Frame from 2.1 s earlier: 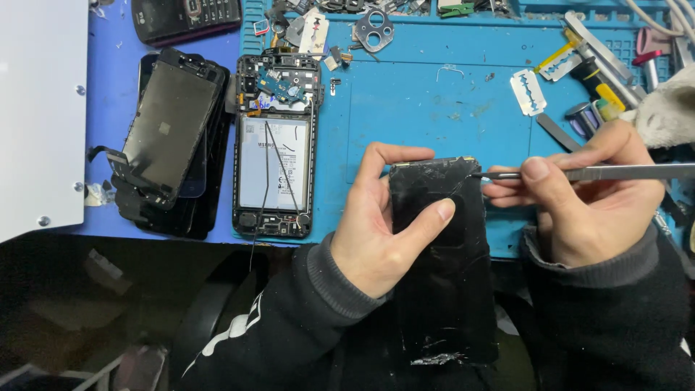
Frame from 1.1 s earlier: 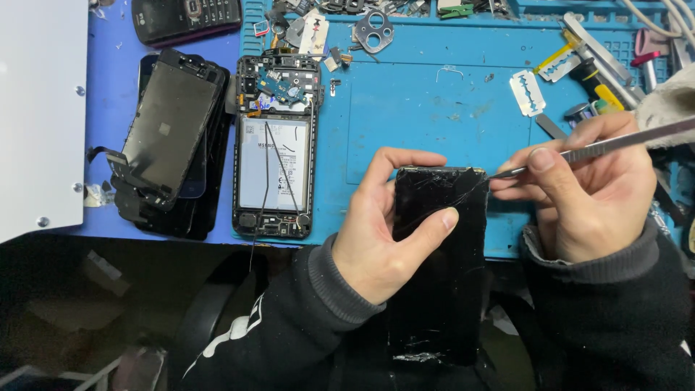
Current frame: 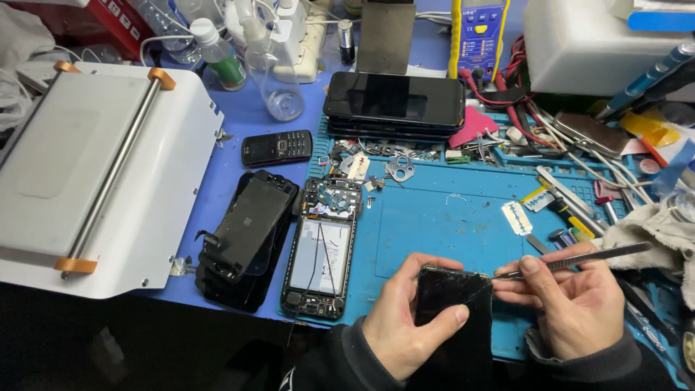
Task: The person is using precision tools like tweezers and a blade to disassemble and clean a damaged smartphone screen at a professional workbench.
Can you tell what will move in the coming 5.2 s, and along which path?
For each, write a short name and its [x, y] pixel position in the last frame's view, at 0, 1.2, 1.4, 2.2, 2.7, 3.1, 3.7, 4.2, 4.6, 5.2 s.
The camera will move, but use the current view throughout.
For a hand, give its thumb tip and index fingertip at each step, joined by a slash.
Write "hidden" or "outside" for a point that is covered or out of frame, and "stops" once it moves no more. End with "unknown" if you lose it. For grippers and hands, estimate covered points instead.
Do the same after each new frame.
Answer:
cracked black smartphone screen: [454, 339] [455, 338] [454, 337] [454, 335] [442, 348] stops
steel scalpel: [573, 261] [571, 260] [571, 260] [575, 260] [557, 266] [544, 268] stops
left hand: [464, 313]/[459, 271] [466, 313]/[460, 270] [465, 313]/[460, 269] [464, 310]/[459, 266] [453, 309]/[446, 263] [454, 308]/[449, 268] stops
right hand: [531, 260]/[534, 257] [535, 258]/[540, 255] [531, 261]/[538, 257] [540, 256]/[547, 254] [525, 259]/[534, 262] [516, 259]/[528, 260] [515, 260]/[529, 263] [510, 264]/[522, 263] [513, 264]/[531, 267] [509, 263]/[521, 264]

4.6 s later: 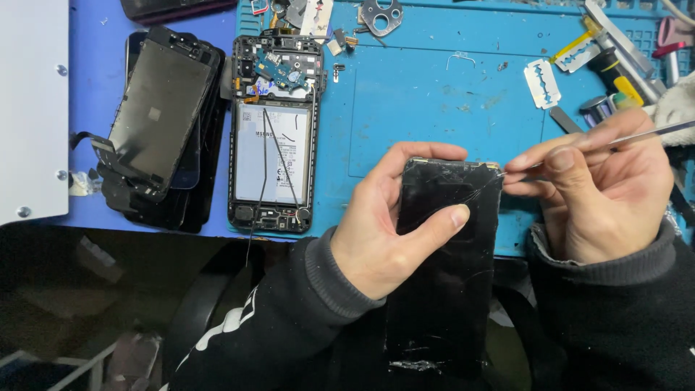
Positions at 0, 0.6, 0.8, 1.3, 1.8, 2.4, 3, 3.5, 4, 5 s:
cracked black smartphone screen: [444, 266] [446, 262] [444, 264] [445, 262] [444, 262] [444, 265] [452, 251] [457, 256] [456, 256] [457, 251]
steel scalpel: [603, 147] [600, 146] [599, 142] [604, 145] [606, 145] [611, 152] [635, 137] [640, 144] [639, 142] [643, 133]
left hand: [464, 215]/[461, 158] [466, 219]/[464, 161] [465, 220]/[464, 163] [463, 214]/[462, 157] [466, 214]/[462, 158] [466, 219]/[465, 161] [471, 215]/[468, 155] [479, 229]/[475, 165] [478, 228]/[477, 165] [479, 223]/[478, 159]
right hand: [561, 142]/[583, 143] [551, 139]/[567, 138] [549, 141]/[567, 135] [562, 138]/[580, 142] [561, 139]/[583, 140] [556, 137]/[581, 137] [562, 137]/[570, 133] [574, 135]/[584, 133] [567, 140]/[577, 139] [571, 133]/[585, 130]

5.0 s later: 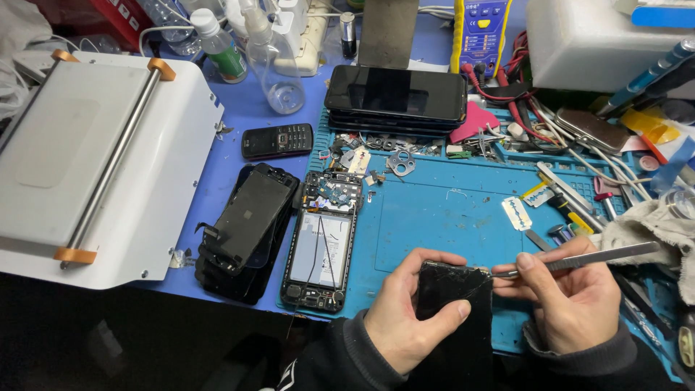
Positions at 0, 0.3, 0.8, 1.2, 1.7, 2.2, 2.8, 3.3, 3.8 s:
cracked black smartphone screen: [454, 332] [455, 334] [454, 334] [455, 336] [455, 336] [455, 337] [455, 338] [456, 338] [443, 342]
steel scalpel: [573, 261] [574, 262] [574, 263] [574, 263] [574, 262] [573, 263] [574, 265] [577, 264] [586, 242]
left hand: [466, 308]/[461, 265] [466, 310]/[462, 267] [467, 309]/[462, 267] [467, 309]/[462, 267] [468, 311]/[463, 268] [468, 312]/[464, 269] [468, 314]/[464, 271] [466, 311]/[462, 267] [448, 293]/[448, 257]
right hand: [527, 259]/[537, 258] [528, 258]/[537, 259] [530, 259]/[539, 257] [528, 260]/[535, 258] [528, 259]/[539, 259] [528, 263]/[543, 260] [528, 263]/[543, 263] [533, 264]/[544, 264] [566, 267]/[556, 242]

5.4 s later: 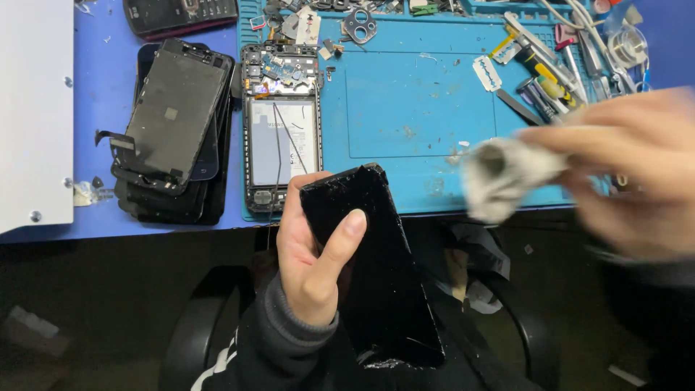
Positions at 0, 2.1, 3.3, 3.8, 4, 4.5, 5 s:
cracked black smartphone screen: [372, 266] [418, 260] [434, 194] [431, 197] [432, 194] [445, 207] [447, 208]
off-white cleaning cloth: [516, 174] hidden [610, 67] stops
small cleaning toothbrush: [556, 93] [556, 93] [559, 106] [575, 116] [556, 115] [475, 123] [475, 123]
left hand: [358, 217]/[345, 184] [413, 195]/[415, 161] [434, 136]/[445, 103] [429, 136]/[443, 105] [430, 135]/[443, 104] [450, 145]/[462, 114] [450, 146]/[463, 116]

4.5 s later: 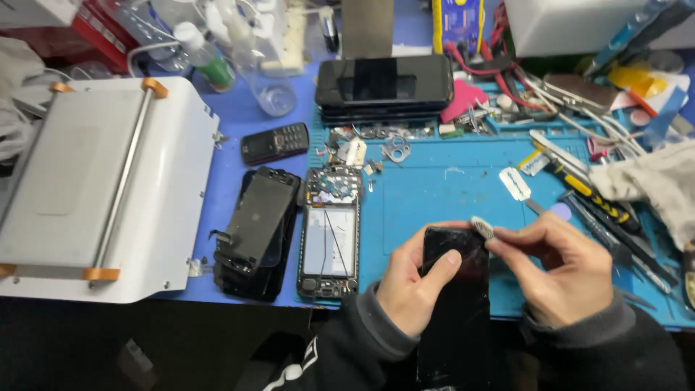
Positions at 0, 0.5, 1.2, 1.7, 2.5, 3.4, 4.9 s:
left hand: [459, 255]/[471, 229] [458, 256]/[472, 231] [450, 252]/[463, 224] [451, 253]/[464, 224] [449, 250]/[460, 220] [454, 257]/[462, 225] [449, 257]/[457, 225]

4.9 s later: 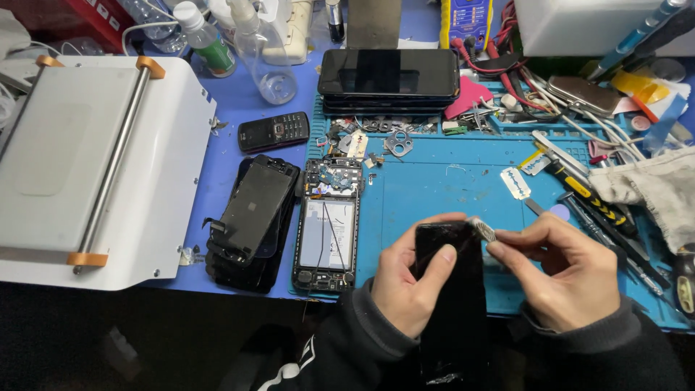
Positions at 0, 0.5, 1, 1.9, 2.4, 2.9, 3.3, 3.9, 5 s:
cracked black smartphone screen: [451, 303] [450, 298] [448, 301] [451, 309] [448, 307] [445, 295] [436, 291] stops
small cleaning toothbrush: [491, 235] [487, 233] [487, 233] [487, 233] [486, 239] [490, 254] [514, 253] [482, 252] [590, 237]
left hand: [452, 250]/[461, 218] [451, 247]/[459, 216] [451, 250]/[462, 221] [451, 255]/[463, 225] [448, 253]/[459, 222] [437, 244]/[445, 215] stops
right hand: [493, 248]/[501, 239] [492, 244]/[501, 238] [494, 246]/[502, 239] [493, 248]/[501, 240] [491, 252]/[499, 244] [498, 265]/[507, 258] [518, 264]/[530, 260] [494, 259]/[497, 251] [607, 283]/[607, 273]

